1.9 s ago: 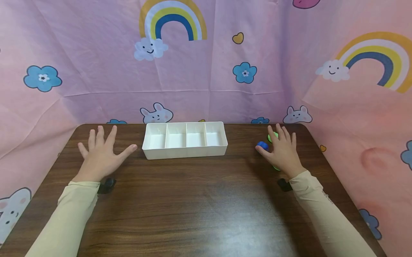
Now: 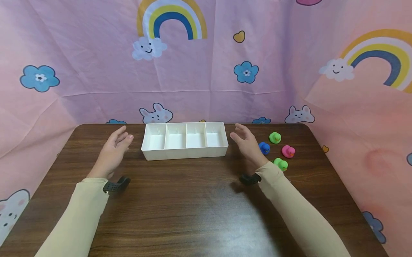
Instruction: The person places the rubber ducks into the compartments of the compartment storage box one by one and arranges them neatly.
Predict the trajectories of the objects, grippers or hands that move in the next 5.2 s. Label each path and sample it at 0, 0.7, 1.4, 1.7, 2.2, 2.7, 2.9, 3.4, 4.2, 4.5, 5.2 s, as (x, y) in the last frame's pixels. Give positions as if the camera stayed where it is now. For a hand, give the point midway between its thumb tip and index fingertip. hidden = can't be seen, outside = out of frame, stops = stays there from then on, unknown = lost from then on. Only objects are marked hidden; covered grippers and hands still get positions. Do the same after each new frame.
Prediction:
white four-compartment storage box: (185, 141) (185, 141) (190, 150) (193, 154) (199, 160) (204, 166) stops
left hand: (121, 130) (139, 135) (142, 146) (145, 148) (150, 154) (154, 161) (154, 161) (155, 153) stops
right hand: (227, 128) (218, 132) (224, 140) (228, 144) (235, 151) (241, 158) (241, 158) (264, 141) (258, 146) stops

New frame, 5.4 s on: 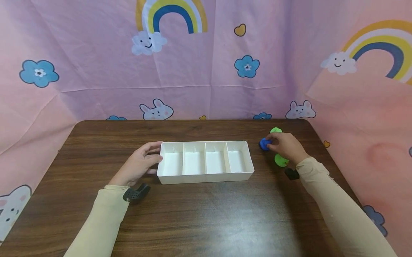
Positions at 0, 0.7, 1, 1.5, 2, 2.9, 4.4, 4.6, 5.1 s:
blue rubber duck: (265, 144) (249, 135) (227, 137) (180, 149) (173, 157) (170, 163) stops
right hand: (260, 142) (245, 137) (224, 140) (175, 150) (166, 157) (162, 161) (246, 138) (257, 141) (277, 153)

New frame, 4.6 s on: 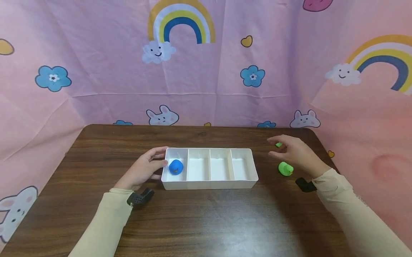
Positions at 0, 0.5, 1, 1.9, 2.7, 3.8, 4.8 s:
green rubber duck: (286, 168) (286, 168) (286, 169) (286, 169) (286, 169) (281, 161) (237, 149)
right hand: (261, 148) (281, 161) (282, 170) (282, 170) (281, 170) (278, 163) (233, 152)

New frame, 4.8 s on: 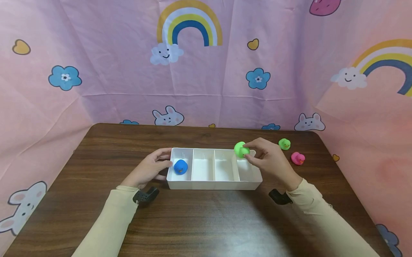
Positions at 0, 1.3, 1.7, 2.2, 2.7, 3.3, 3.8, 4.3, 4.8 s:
green rubber duck: (241, 150) (203, 169) stops
right hand: (238, 152) (195, 168) (194, 168) (194, 168) (197, 164) (241, 148) (273, 147) (291, 153) (291, 157)

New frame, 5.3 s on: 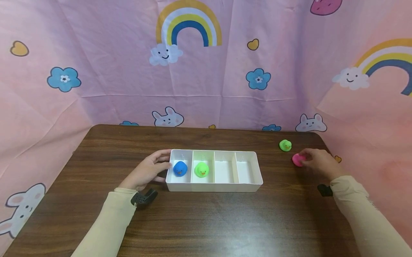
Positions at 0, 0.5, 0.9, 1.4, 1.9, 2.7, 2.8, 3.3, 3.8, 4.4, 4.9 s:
pink rubber duck: (298, 160) (299, 160) (298, 160) (297, 158) (286, 152) (255, 149) (250, 150) (230, 162) (224, 169) stops
right hand: (292, 159) (292, 160) (292, 160) (291, 158) (281, 151) (251, 153) (246, 154) (225, 165) (218, 170) stops

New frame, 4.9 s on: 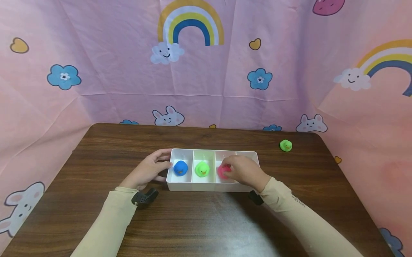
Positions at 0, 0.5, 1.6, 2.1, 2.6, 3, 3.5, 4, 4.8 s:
right hand: (216, 171) (217, 171) (277, 144) (281, 145) stops

